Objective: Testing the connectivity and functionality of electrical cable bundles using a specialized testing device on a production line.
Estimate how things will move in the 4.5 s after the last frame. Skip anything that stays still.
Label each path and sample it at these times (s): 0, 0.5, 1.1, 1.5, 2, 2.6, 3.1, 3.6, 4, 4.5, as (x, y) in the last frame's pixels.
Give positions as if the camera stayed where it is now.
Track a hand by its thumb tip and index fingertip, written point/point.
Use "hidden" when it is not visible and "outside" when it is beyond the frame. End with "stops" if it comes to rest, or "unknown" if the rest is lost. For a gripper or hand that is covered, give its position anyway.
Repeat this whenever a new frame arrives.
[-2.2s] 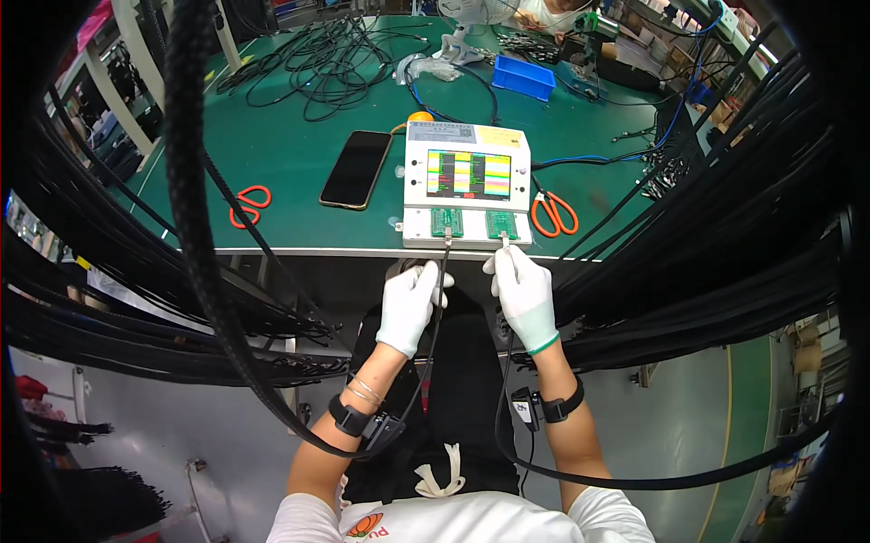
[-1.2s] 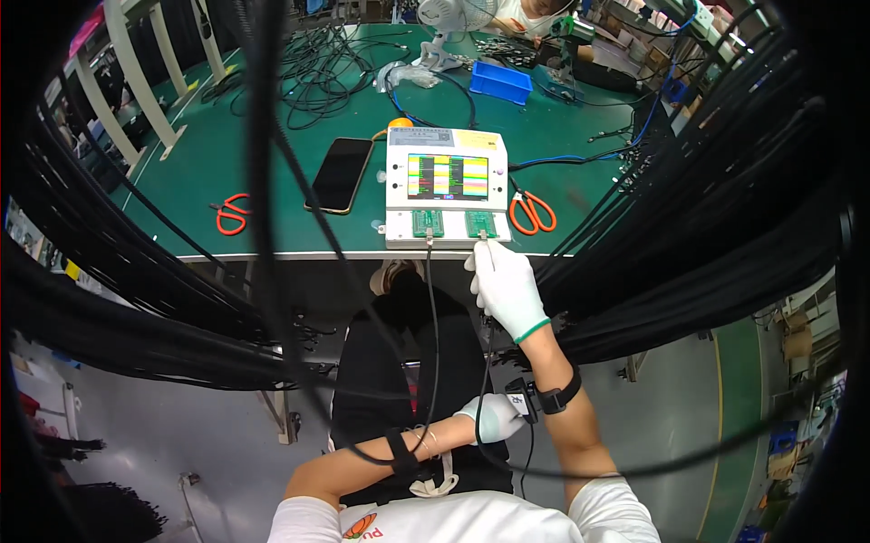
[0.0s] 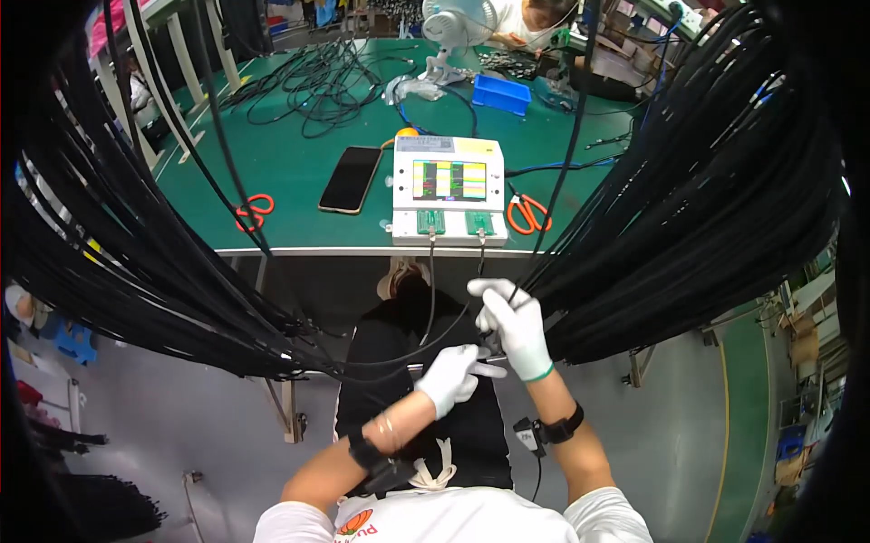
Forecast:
black braided cable: (394, 360) (394, 360) (426, 308) (440, 305) (344, 365) hidden hidden hidden hidden hidden
black braided cable: (565, 170) (529, 252) (535, 198) (591, 209) (610, 231) (290, 265) (256, 261) (268, 249) (279, 241) (375, 330)
left hand: (478, 345)/(488, 348) (481, 350)/(488, 359) (428, 239)/(440, 255) (437, 241)/(449, 253) (426, 257)/(438, 272) (434, 246)/(460, 256) (430, 237)/(454, 249) (424, 274)/(446, 290) (485, 393)/(482, 404) (438, 311)/(465, 305)
right hand: (484, 294)/(473, 289) (490, 353)/(487, 346) (492, 243)/(482, 249) (485, 241)/(473, 252) (469, 279)/(460, 286) (495, 285)/(476, 302) (487, 258)/(481, 264) (482, 246)/(487, 248) (478, 238)/(489, 243) (731, 150)/(764, 61)

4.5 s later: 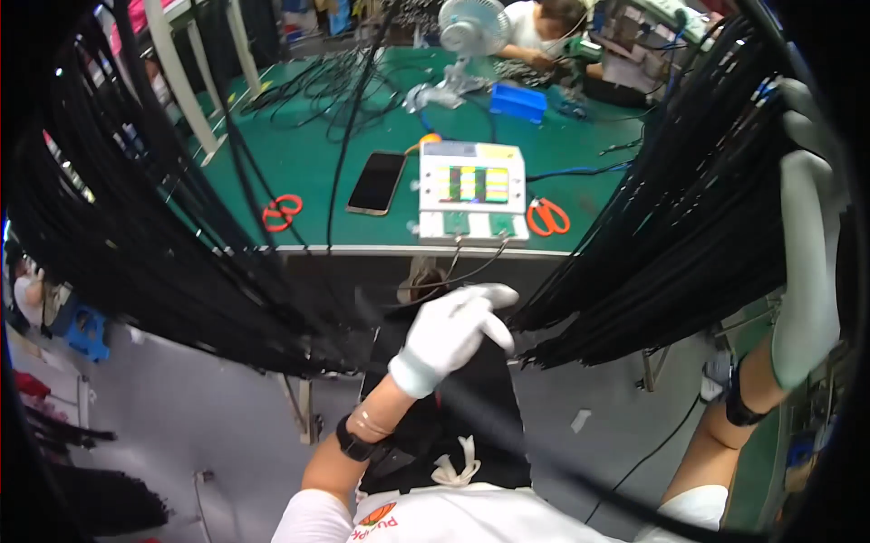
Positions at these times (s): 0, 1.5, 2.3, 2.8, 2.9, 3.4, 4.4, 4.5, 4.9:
black braided cable: (394, 305) (394, 305) (394, 305) (394, 305) (394, 305) (395, 299) (382, 328) hidden hidden
black braided cable: hidden (791, 166) (581, 268) (607, 251) (630, 255) (644, 236) (707, 228) (707, 227) (578, 243)
left hand: (465, 306)/(490, 302) (527, 244)/(533, 223) (491, 342)/(499, 349) (454, 290)/(454, 281) (448, 260)/(446, 263) (469, 249)/(477, 261) (476, 275)/(481, 277) (469, 266)/(476, 271) (462, 249)/(470, 256)

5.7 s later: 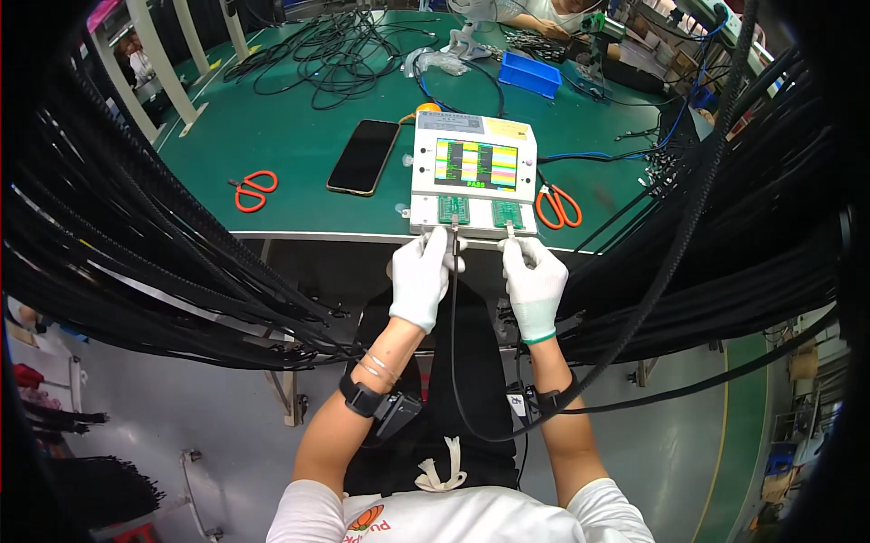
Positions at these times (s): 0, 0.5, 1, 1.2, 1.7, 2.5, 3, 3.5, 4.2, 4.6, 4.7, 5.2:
black braided cable: (676, 258) (633, 257) (402, 359) (402, 359) (402, 359) (402, 359) (454, 303) (462, 295) (463, 301) (377, 350) (375, 357) hidden
black braided cable: hidden hidden (745, 93) (739, 102) (616, 157) (512, 231) (551, 211) (577, 216) (565, 216) (593, 230) (590, 229) (283, 292)
left hand: (441, 233)/(456, 242) (520, 366)/(533, 326) (439, 264)/(461, 254) (495, 264)/(512, 256) (516, 301)/(524, 284) (505, 354)/(503, 354) (452, 228)/(462, 245) (451, 228)/(464, 241) (456, 234)/(464, 249) (462, 260)/(465, 272) (477, 261)/(475, 264) (458, 238)/(475, 251)
right hand: (513, 242)/(505, 245) (544, 252)/(552, 240) unknown

